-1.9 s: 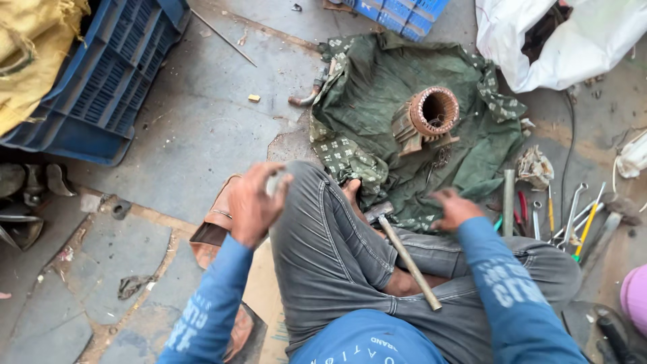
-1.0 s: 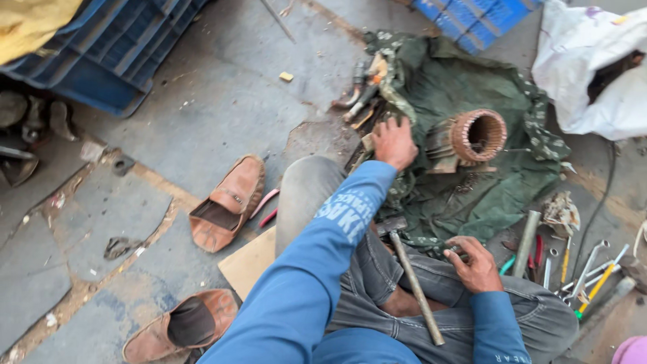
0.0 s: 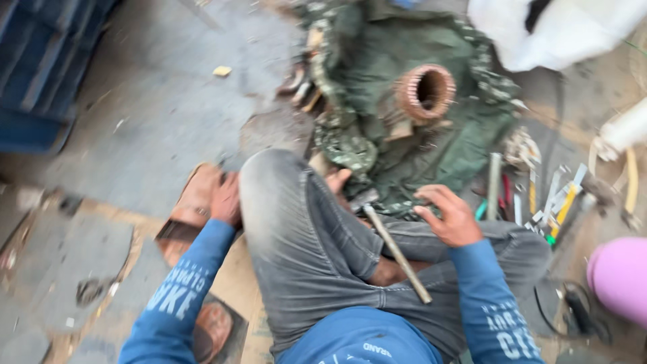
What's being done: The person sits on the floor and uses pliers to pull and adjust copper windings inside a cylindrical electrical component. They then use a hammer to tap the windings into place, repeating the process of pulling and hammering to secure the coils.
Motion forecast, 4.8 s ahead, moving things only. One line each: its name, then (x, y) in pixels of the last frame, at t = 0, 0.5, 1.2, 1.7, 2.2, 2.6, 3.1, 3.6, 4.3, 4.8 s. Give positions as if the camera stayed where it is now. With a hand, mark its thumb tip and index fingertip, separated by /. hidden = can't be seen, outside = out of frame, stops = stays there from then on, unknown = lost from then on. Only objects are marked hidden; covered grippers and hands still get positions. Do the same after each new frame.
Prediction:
pliers with pink and red handles: hidden hidden (390, 165) (387, 139) (392, 130) stops
left hand: (252, 187)/(255, 168) (256, 166)/(240, 156) (418, 125)/(407, 117) (419, 67)/(428, 47) (455, 37)/(449, 50) (453, 49)/(449, 53) (452, 47)/(451, 52) (452, 47)/(451, 52) (448, 48)/(448, 54) (446, 50)/(446, 53)
right hand: (417, 209)/(420, 196) (429, 234)/(432, 219) (383, 174)/(380, 166) (391, 141)/(382, 128) (405, 125)/(386, 122) (411, 125)/(390, 123) (407, 121)/(386, 117) (407, 118)/(389, 115) (398, 118)/(381, 112) (412, 117)/(396, 111)

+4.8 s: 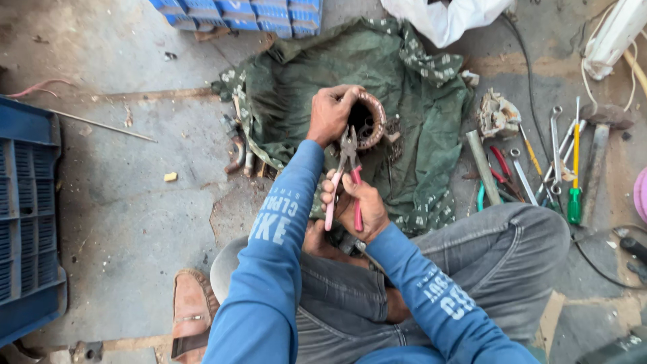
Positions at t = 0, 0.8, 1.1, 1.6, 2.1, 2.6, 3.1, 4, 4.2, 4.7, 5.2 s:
right hand: (347, 174)/(330, 174) (339, 180)/(323, 175) (331, 179)/(318, 181) (346, 175)/(325, 177) (346, 171)/(328, 175) (340, 180)/(322, 173) (336, 182)/(322, 172) (339, 180)/(325, 171) (335, 179)/(322, 172) (351, 173)/(333, 173) (346, 170)/(332, 170)

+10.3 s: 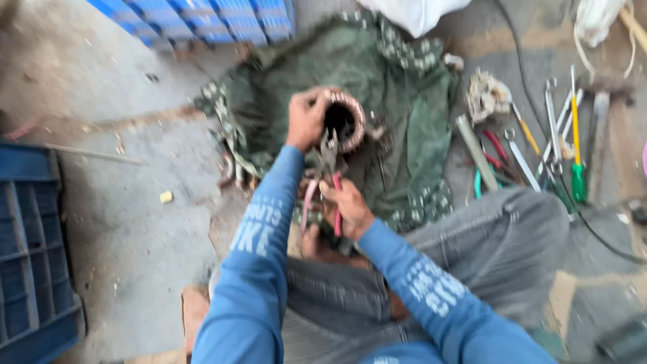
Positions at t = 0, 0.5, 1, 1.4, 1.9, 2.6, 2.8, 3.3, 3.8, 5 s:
pliers with pink and red handles: (327, 175) (327, 171) (326, 174) (322, 175) (323, 176) (330, 172) (347, 195) (380, 243) (421, 221) (427, 177)
left hand: (331, 87)/(338, 87) (331, 89)/(338, 88) (329, 84)/(333, 82) (329, 87)/(335, 87) (331, 91)/(338, 89) (332, 87)/(343, 88) (335, 90)/(344, 89) (351, 202)/(363, 188) (385, 201)/(380, 193) (383, 219)/(386, 197)
right hand: (320, 181)/(308, 174) (328, 170)/(314, 171) (318, 176)/(310, 180) (314, 173)/(307, 175) (320, 177)/(308, 181) (337, 171)/(314, 172) (350, 211)/(330, 201) (385, 267)/(371, 259) (418, 241)/(406, 232) (408, 203)/(411, 185)

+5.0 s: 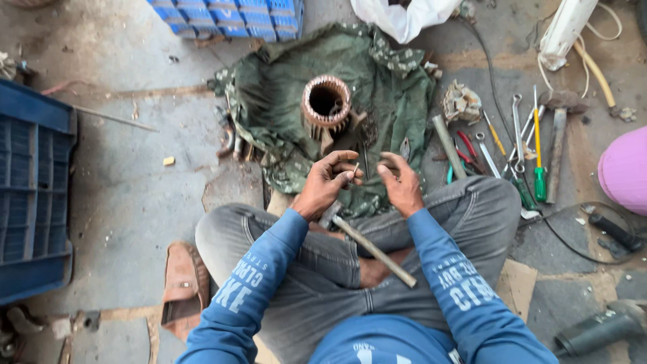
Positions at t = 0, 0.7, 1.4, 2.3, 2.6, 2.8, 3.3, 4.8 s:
small hammer: (370, 248) (370, 248) (370, 248) (377, 252) (376, 248) (379, 247) (388, 231) (380, 232)
thin metal pin: (356, 170) (376, 223) (373, 254) (346, 223) (346, 222) (345, 220) (356, 224) (320, 160)
left hand: (352, 173)/(357, 156) (372, 228)/(368, 213) (361, 248)/(364, 246) (347, 229)/(347, 220) (350, 230)/(347, 224) (349, 228)/(348, 224) (357, 233)/(356, 225) (321, 165)/(321, 159)
right hand: (376, 164)/(380, 151) (384, 231)/(384, 230) (395, 267)/(395, 259) (363, 240)/(369, 227) (362, 243)/(365, 233) (365, 231)/(365, 227) (377, 208)/(379, 204) (362, 210)/(370, 204)

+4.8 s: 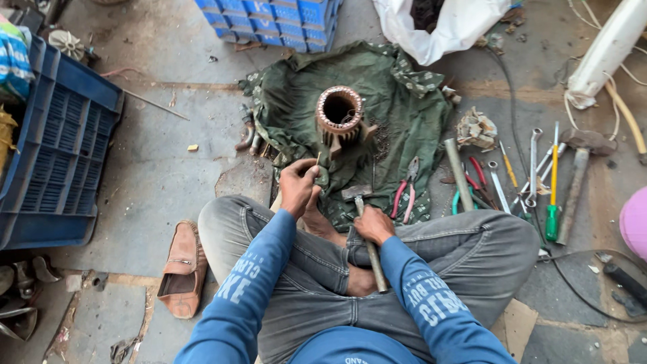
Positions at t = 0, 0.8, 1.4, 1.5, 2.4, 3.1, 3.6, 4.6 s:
small hammer: (369, 241) (365, 236) (365, 235) (365, 235) (364, 219) (332, 143) (331, 149) (346, 169)
thin metal pin: (317, 160) (317, 107) (320, 107) (320, 107) (318, 107) (312, 110) stops
left hand: (317, 164)/(318, 159) (317, 111)/(314, 101) (321, 110)/(320, 97) (321, 109)/(319, 98) (318, 114)/(311, 89) (313, 117)/(305, 91) (313, 117)/(305, 91) (311, 109)/(309, 101)
right hand: (354, 215)/(364, 211) (349, 210)/(360, 208) (349, 209)/(360, 206) (349, 209)/(360, 206) (344, 199)/(350, 186) (322, 137)/(320, 105) (321, 136)/(322, 107) (335, 154)/(343, 129)

